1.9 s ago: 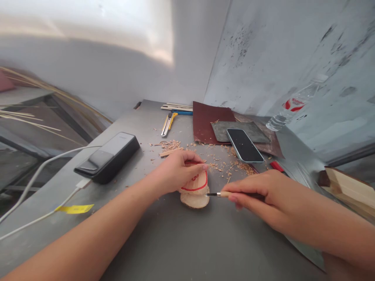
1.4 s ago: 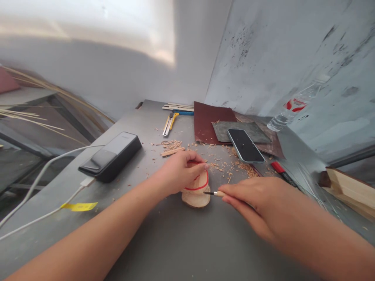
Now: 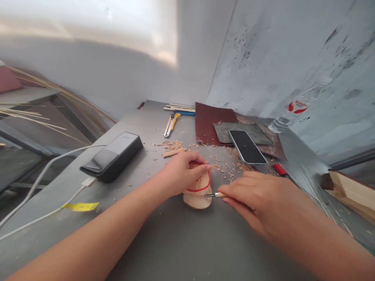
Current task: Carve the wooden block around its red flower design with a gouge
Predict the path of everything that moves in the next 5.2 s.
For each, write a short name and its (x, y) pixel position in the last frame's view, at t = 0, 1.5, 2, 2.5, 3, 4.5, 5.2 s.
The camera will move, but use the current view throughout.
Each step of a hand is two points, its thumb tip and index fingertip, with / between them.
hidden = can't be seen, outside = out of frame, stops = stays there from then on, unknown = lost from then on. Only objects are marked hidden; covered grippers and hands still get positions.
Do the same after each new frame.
wooden-handled carving gouge: (221, 195) (223, 193) (235, 193) (237, 176) (228, 162) hidden hidden
left hand: (212, 166)/(206, 170) (211, 166)/(205, 171) (215, 169)/(205, 166) (215, 169)/(207, 169) (206, 174)/(203, 175) (200, 163)/(198, 170) (200, 164)/(197, 168)
right hand: (228, 194)/(223, 201) (230, 192)/(234, 207) (237, 192)/(230, 192) (230, 172)/(233, 170) (226, 121)/(224, 156) (208, 137)/(206, 162) (198, 136)/(198, 165)

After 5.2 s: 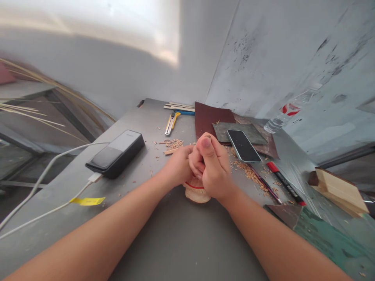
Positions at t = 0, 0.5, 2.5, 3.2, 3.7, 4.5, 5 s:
wooden-handled carving gouge: hidden (210, 164) hidden hidden (254, 169) hidden hidden
right hand: (202, 136)/(201, 162) (210, 128)/(209, 151) (220, 143)/(230, 182) (228, 145)/(234, 188) (225, 143)/(244, 183) (211, 151)/(223, 180) (215, 150)/(226, 184)

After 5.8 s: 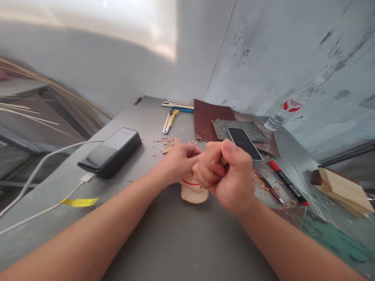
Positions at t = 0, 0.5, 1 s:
wooden-handled carving gouge: hidden (225, 169) (215, 164)
right hand: (215, 136)/(226, 173) (232, 139)/(225, 176) (216, 128)/(223, 164)

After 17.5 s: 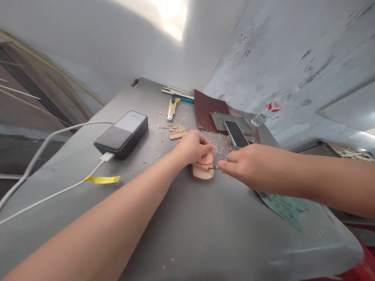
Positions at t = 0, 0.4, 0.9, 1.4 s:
wooden-handled carving gouge: (217, 167) (217, 169) (224, 157) (233, 143)
right hand: (235, 165)/(235, 173) (223, 166)/(238, 181) (243, 177)/(234, 183) (238, 146)/(229, 141)

